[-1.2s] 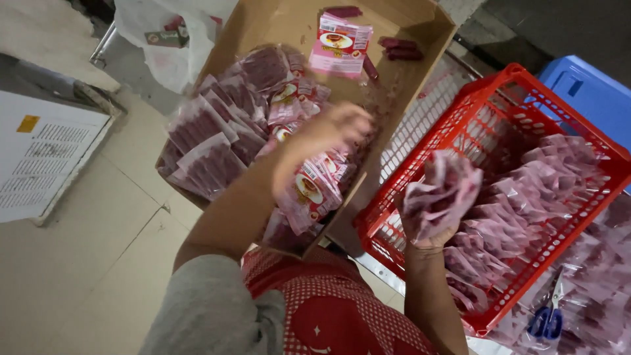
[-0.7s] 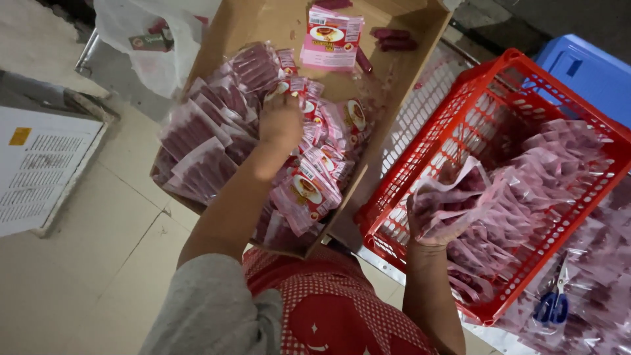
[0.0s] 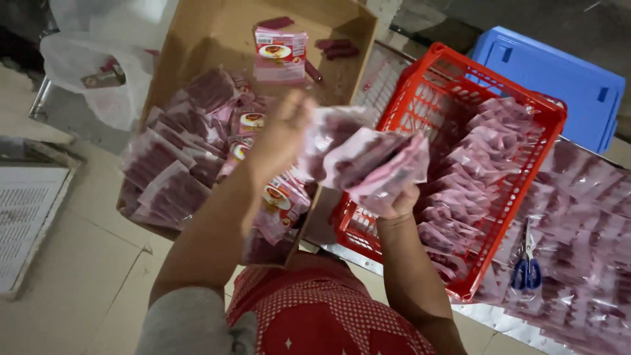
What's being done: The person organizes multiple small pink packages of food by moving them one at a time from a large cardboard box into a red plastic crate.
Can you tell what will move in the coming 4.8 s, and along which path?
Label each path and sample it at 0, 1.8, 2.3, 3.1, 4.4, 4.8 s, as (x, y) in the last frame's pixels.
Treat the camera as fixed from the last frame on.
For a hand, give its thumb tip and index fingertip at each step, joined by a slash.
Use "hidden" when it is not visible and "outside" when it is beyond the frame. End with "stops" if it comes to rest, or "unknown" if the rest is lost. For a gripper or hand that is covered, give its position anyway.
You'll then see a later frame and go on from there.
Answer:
bunch of pink sausage packets: (380, 168) (414, 162) (412, 123) (434, 156) (451, 115) (452, 116)
pink sausage packet: (212, 91) (201, 72) (380, 94) hidden hidden hidden
left hand: (304, 104)/(306, 103) (205, 79)/(206, 78) (364, 101)/(364, 104) (458, 151)/(474, 114) (464, 119)/(485, 108) (475, 117)/(500, 108)
right hand: (405, 173)/(393, 168) (418, 161)/(400, 151) (403, 133)/(386, 119) (444, 167)/(438, 147) (448, 121)/(442, 134) (442, 122)/(431, 129)

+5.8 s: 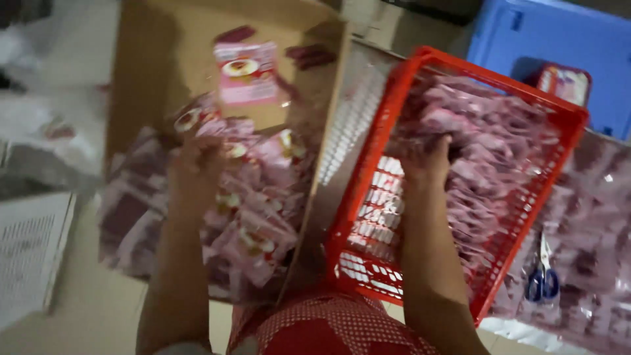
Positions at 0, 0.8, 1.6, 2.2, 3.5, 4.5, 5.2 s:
bunch of pink sausage packets: hidden hidden (293, 189) (309, 185) (327, 272) (342, 249) (316, 250)
pink sausage packet: hidden hidden hidden (221, 202) (221, 202) (221, 202) (225, 246)
left hand: (221, 153)/(223, 148) (272, 150)/(265, 140) (240, 183)/(245, 183) (236, 255)/(231, 247) (297, 280)/(299, 271) (235, 247)/(223, 234) (206, 275)/(210, 250)
right hand: (448, 132)/(427, 135) (363, 166)/(366, 161) (309, 173)/(305, 152) (340, 182)/(321, 167) (407, 305)/(338, 240) (346, 257)/(346, 240) (306, 262)/(320, 234)

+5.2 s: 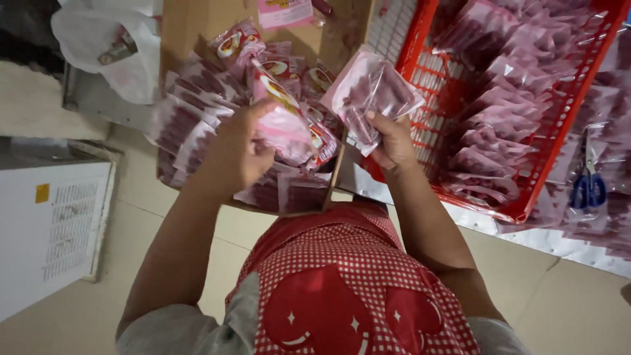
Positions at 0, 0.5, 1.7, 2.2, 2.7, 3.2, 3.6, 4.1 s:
bunch of pink sausage packets: (372, 99) (361, 99) (392, 112) (376, 113) (359, 123) (416, 110) stops
pink sausage packet: (281, 113) (289, 112) (391, 111) hidden hidden hidden hidden hidden
pink sausage packet: hidden hidden (271, 112) (368, 103) (360, 120) (422, 115) hidden hidden
pink sausage packet: hidden hidden hidden (270, 106) (270, 106) (270, 106) (271, 96) (428, 42)
left hand: (267, 134)/(272, 104) (280, 98)/(270, 94) (267, 124)/(255, 117) (327, 111)/(325, 105) (343, 146)/(350, 140) (262, 112)/(250, 114) (256, 111)/(247, 105) (345, 44)/(363, 34)
right hand: (364, 107)/(374, 85) (398, 87)/(367, 73) (443, 97)/(397, 88) (430, 97)/(361, 87) (405, 105)/(354, 100) (470, 96)/(438, 96) (471, 106)/(440, 101) (489, 104)/(434, 84)

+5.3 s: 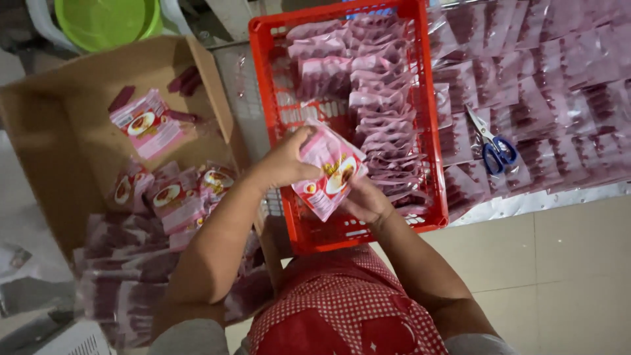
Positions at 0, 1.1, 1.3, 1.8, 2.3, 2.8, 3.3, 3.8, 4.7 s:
bunch of pink sausage packets: (327, 170) (328, 100) (326, 104) (340, 97) stops
bunch of pink sausage packets: hidden hidden hidden (227, 243) (224, 246) (191, 251) (238, 211) (258, 194) (260, 214)
left hand: (325, 181)/(322, 133) (337, 124)/(348, 96) (304, 123)/(305, 90) (174, 233)/(168, 219) (217, 253)/(217, 246) (183, 251)/(178, 240) (238, 292)/(221, 271) (240, 295)/(234, 278) (176, 205)/(166, 203)
right hand: (352, 171)/(323, 164) (326, 122)/(326, 129) (325, 124)/(323, 132) (307, 153)/(306, 150) (225, 233)/(217, 217) (203, 249)/(192, 228) (252, 197)/(236, 195) (279, 182)/(258, 175) (274, 209)/(258, 192)

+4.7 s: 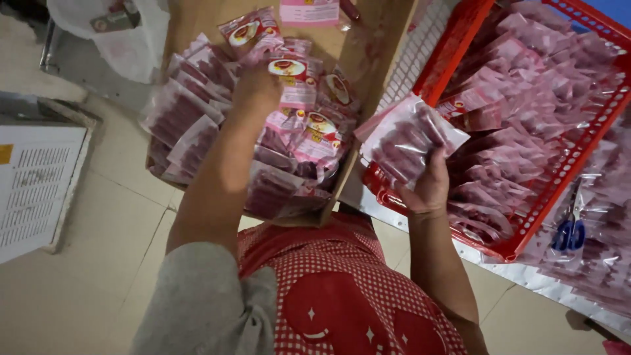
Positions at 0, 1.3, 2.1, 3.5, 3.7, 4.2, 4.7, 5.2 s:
bunch of pink sausage packets: (409, 141) (428, 134) (444, 141) (451, 130) (450, 127) (438, 127) (437, 134) (434, 139)
pink sausage packet: (291, 79) (417, 116) (455, 147) hidden hidden hidden hidden hidden
pink sausage packet: hidden hidden (326, 127) (394, 92) (441, 124) hidden hidden hidden
left hand: (283, 81)/(272, 73) (410, 80)/(406, 83) (355, 144)/(350, 141) (390, 96)/(384, 71) (462, 141)/(448, 116) (452, 136)/(445, 82) (437, 158)/(438, 106) (432, 142)/(440, 112)
right hand: (440, 144)/(414, 121) (474, 145)/(422, 105) (489, 157)/(458, 133) (487, 159)/(446, 120) (475, 156)/(438, 120) (437, 150)/(421, 124) (441, 146)/(423, 125) (451, 155)/(413, 128)

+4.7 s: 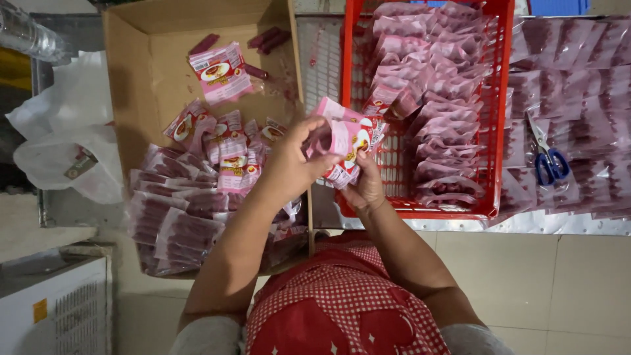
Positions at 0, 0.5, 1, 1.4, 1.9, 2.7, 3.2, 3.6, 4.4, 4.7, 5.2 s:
bunch of pink sausage packets: (342, 141) (341, 146) (341, 150) (337, 148) (342, 160) (341, 161) (348, 162) (370, 153) (395, 166) (392, 171) (353, 169)
pink sausage packet: (238, 171) (238, 171) (238, 171) (238, 171) (238, 171) (238, 171) (238, 171) (236, 169) (233, 166) (232, 163) (289, 172)
left hand: (343, 162)/(322, 122) (337, 150)/(329, 125) (349, 172)/(341, 158) (360, 186)/(341, 157) (341, 168)/(330, 125) (332, 153)/(324, 146) (350, 147)/(355, 141) (264, 156)/(256, 147) (250, 178)/(247, 170) (212, 160)/(213, 165) (268, 146)/(276, 148)
right hand: (362, 146)/(343, 136) (369, 151)/(336, 142) (378, 155)/(341, 149) (386, 149)/(351, 140) (367, 161)/(340, 156) (366, 161)/(340, 153) (390, 155)/(360, 146) (411, 151)/(380, 134) (435, 167)/(411, 145) (430, 171)/(408, 155) (387, 164)/(369, 154)

